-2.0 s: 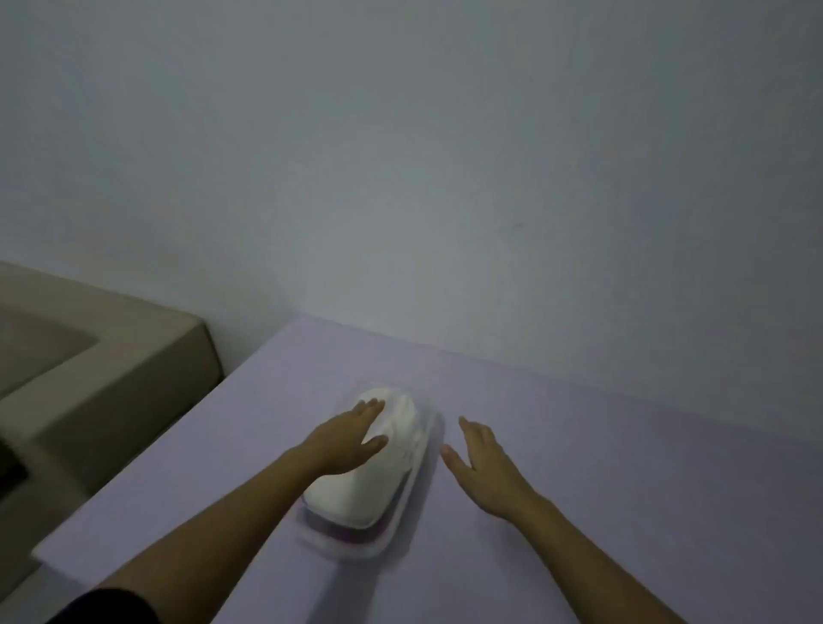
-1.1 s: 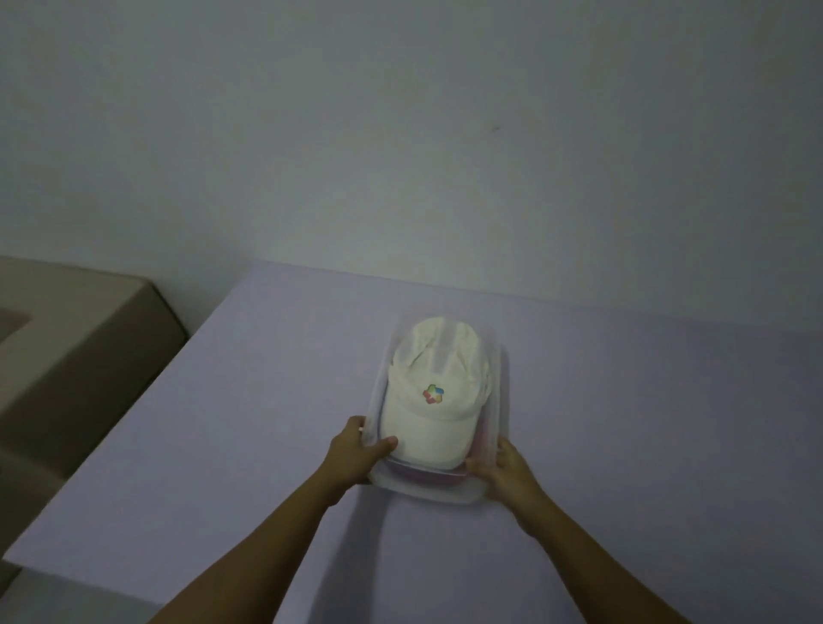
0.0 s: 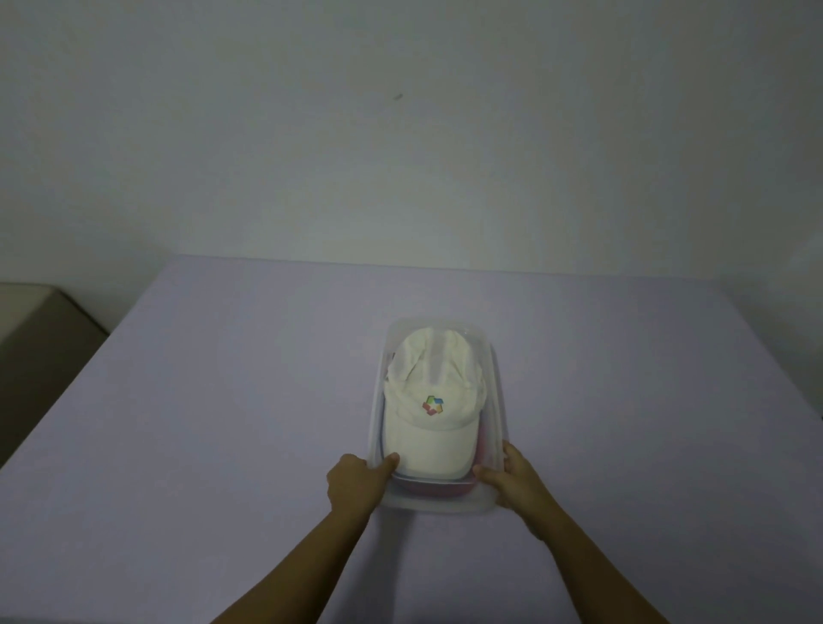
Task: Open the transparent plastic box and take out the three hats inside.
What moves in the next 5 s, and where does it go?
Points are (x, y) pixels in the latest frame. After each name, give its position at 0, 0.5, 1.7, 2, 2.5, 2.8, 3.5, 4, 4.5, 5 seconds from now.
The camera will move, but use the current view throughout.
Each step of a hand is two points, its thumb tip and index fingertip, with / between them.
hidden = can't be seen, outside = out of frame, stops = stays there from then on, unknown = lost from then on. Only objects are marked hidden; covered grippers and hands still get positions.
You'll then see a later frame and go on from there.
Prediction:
transparent plastic lid: (436, 413) (436, 411) (301, 382) (321, 416) stops
white cap with colorful logo: (435, 404) (435, 404) (435, 404) (435, 404) (435, 404) (431, 402) (505, 300) (537, 362) (536, 325) (536, 325)
red cap with black patch: hidden hidden (429, 491) (429, 491) (429, 491) (429, 491) (429, 491) (429, 491) (429, 491) (431, 403)
left hand: (395, 451)/(369, 476) (394, 447)/(370, 469) (231, 433)/(219, 411) (263, 456)/(251, 439) (282, 450)/(261, 435) (382, 413)/(361, 395) (377, 417)/(366, 403) stops
right hand: (467, 461)/(481, 437) (465, 462)/(479, 438) (474, 490)/(499, 440) (470, 489)/(501, 439) (447, 487)/(442, 404) (442, 488)/(427, 404) (545, 382)/(526, 331) (577, 433)/(536, 380) (479, 409)/(464, 374) (460, 468)/(424, 408)

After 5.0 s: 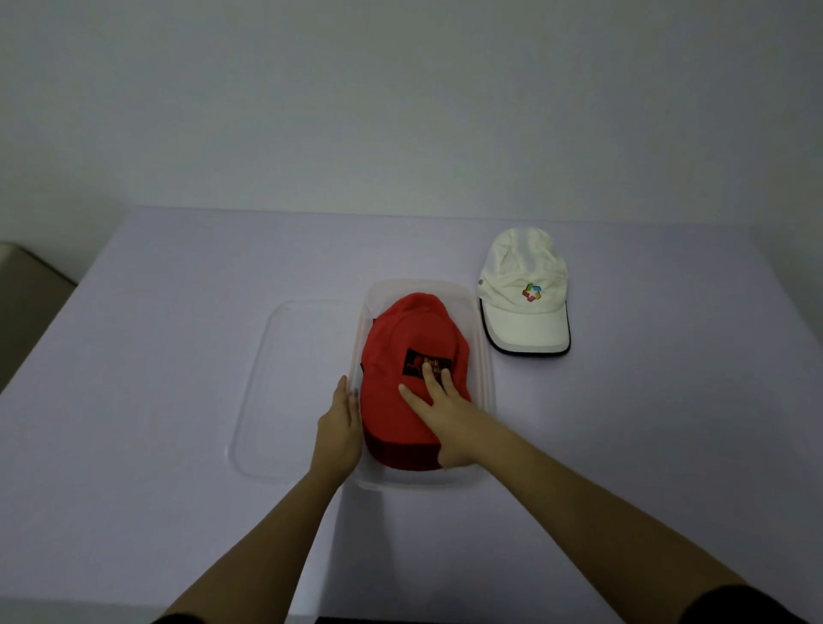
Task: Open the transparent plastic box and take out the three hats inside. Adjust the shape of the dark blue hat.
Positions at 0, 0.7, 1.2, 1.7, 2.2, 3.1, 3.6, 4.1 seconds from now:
red cap with black patch: (414, 373) (562, 363) (639, 396) (656, 380) stops
dark blue cap with maroon brim: (405, 457) (405, 457) (405, 457) (405, 457) (400, 400) (556, 451) outside outside
left hand: (351, 394)/(342, 377) (352, 394)/(341, 377) (351, 398)/(339, 377) (353, 398)/(342, 378) (347, 395)/(337, 377) (453, 326)/(482, 325) (556, 383)/(578, 381) (573, 378)/(583, 381)
right hand: (442, 445)/(404, 381) (615, 467)/(609, 414) (723, 488)/(679, 427) (605, 450)/(592, 388) (419, 455)/(394, 385) (552, 450)/(599, 392) (705, 404)/(655, 398) (721, 394)/(664, 390)

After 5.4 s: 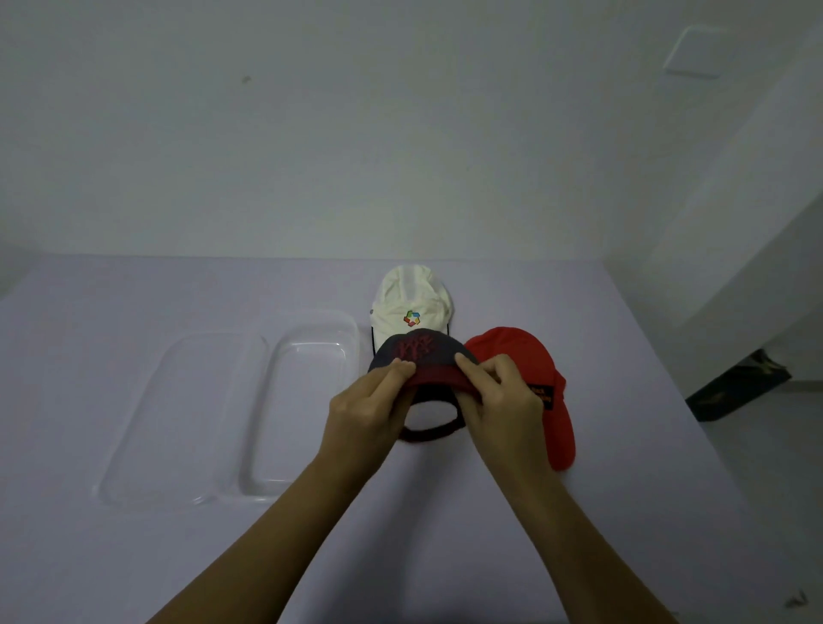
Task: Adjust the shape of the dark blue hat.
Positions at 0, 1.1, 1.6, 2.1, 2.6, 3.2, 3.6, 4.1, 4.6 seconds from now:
dark blue cap with maroon brim: (426, 367) (434, 342) (425, 393) (424, 395) (431, 401) (410, 400) (413, 387) (414, 412) (432, 366)
left hand: (412, 385)/(406, 364) (401, 362)/(392, 366) (390, 352)/(395, 340) (414, 362)/(422, 344) (414, 355)/(422, 338) (419, 367)/(422, 358) (416, 328)/(424, 335) (412, 336)/(410, 353) (394, 322)/(398, 331)
right hand: (461, 382)/(466, 351) (457, 355)/(462, 354) (464, 376)/(476, 402) (457, 369)/(461, 359) (456, 363)/(449, 347) (459, 352)/(448, 342) (460, 334)/(449, 329) (458, 333)/(448, 330) (484, 309)/(475, 302)

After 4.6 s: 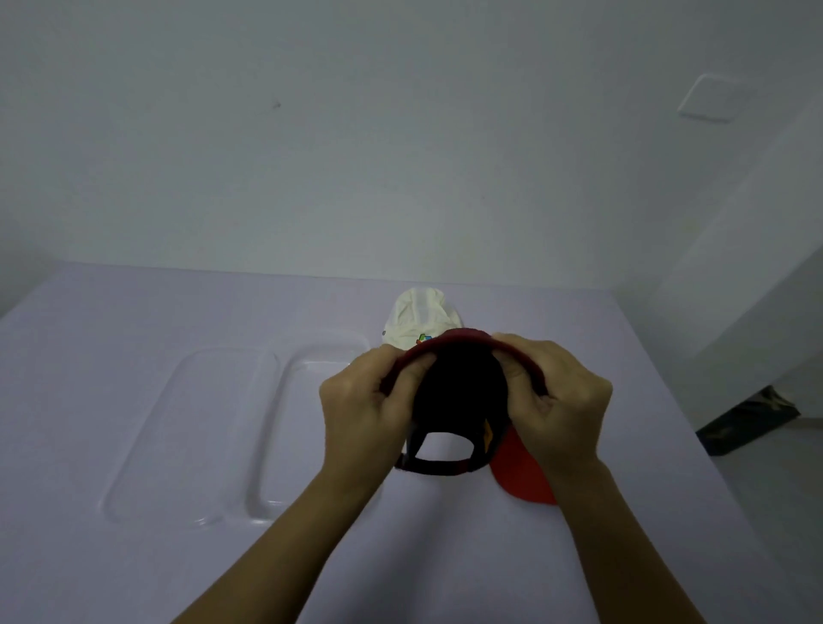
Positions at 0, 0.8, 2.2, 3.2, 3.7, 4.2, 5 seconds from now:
dark blue cap with maroon brim: (457, 396) (452, 375) (448, 385) (454, 422) (431, 463) (428, 455) (431, 457)
left hand: (423, 352)/(425, 361) (413, 362)/(422, 332) (431, 288)/(449, 311) (437, 342)/(446, 371) (423, 411)/(415, 413) (409, 406)/(403, 416) (404, 411)/(389, 416)
right hand: (514, 344)/(502, 334) (499, 349)/(493, 334) (487, 422)/(486, 372) (477, 417)/(462, 388) (449, 459)/(457, 436) (456, 416)/(453, 427) (453, 415)/(459, 426)

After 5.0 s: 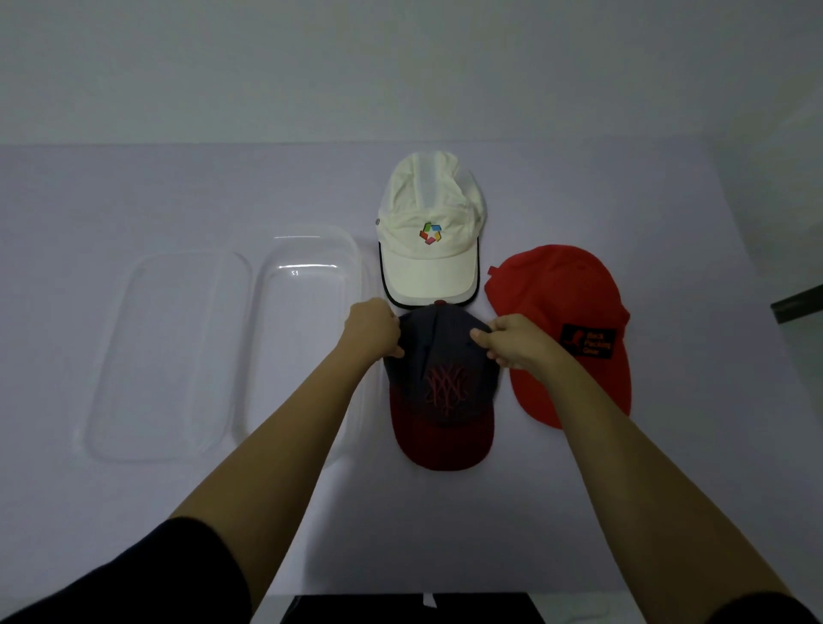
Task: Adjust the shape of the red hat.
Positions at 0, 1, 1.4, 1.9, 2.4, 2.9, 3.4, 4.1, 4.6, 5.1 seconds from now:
red cap with black patch: (564, 335) (561, 345) (604, 338) (624, 329) (631, 314) (603, 336) (609, 338) (625, 334) (624, 318) (635, 330)
left hand: (406, 332)/(389, 336) (570, 432)/(554, 387) (577, 412)/(555, 354) (639, 416)/(594, 348) (641, 397)/(599, 333) (546, 343)/(573, 346) (565, 329)/(589, 347) (564, 327)/(577, 357) (525, 334)/(550, 339) (539, 345)/(581, 360)
right hand: (469, 333)/(476, 345) (608, 420)/(635, 373) (649, 413)/(696, 362) (648, 407)/(668, 361) (651, 394)/(671, 354) (666, 447)/(688, 361) (667, 358)/(624, 365) (680, 351)/(644, 353) (734, 342)/(677, 346) (741, 353)/(689, 345)

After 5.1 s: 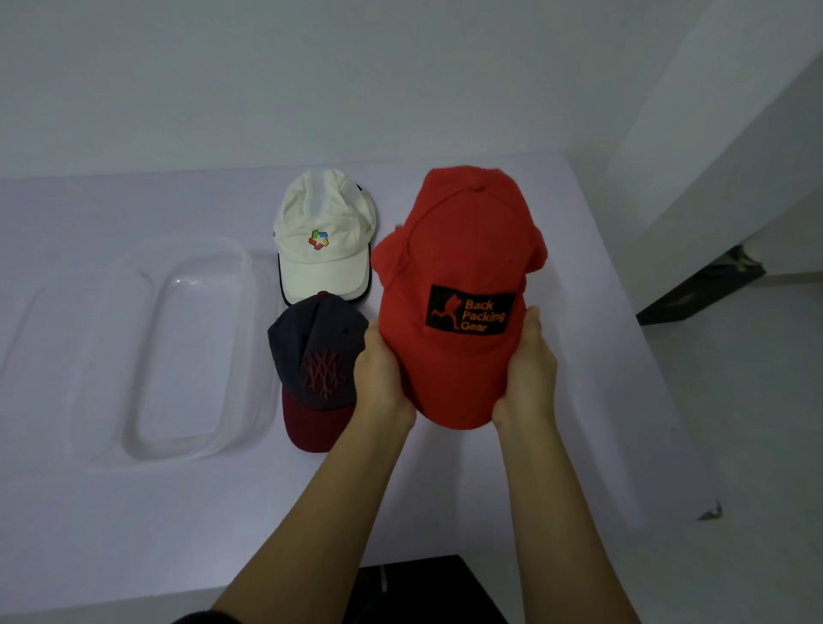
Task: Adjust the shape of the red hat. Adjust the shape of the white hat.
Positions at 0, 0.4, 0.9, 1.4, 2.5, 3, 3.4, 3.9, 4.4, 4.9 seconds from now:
white cap with colorful logo: (324, 237) (324, 237) (324, 237) (324, 237) (324, 237) (324, 237) (324, 237) (324, 237) (324, 237) (305, 217)
red cap with black patch: (458, 299) (457, 332) (447, 380) (448, 378) (445, 360) (441, 364) (446, 364) (443, 372) stops
left hand: (383, 319)/(415, 328) (419, 249)/(435, 257) (447, 251)/(467, 279) (443, 301)/(433, 320) (400, 313)/(407, 323) (394, 310)/(403, 319) (396, 318)/(397, 319) (349, 245)/(354, 256) (288, 259)/(298, 256) (295, 289)/(298, 242)
right hand: (532, 307)/(497, 306) (536, 309)/(499, 340) (481, 328)/(454, 301) (461, 341)/(463, 325) (485, 315)/(482, 326) (490, 320)/(483, 333) (500, 316)/(497, 318) (489, 243)/(482, 233) (340, 264)/(333, 258) (340, 291)/(325, 240)

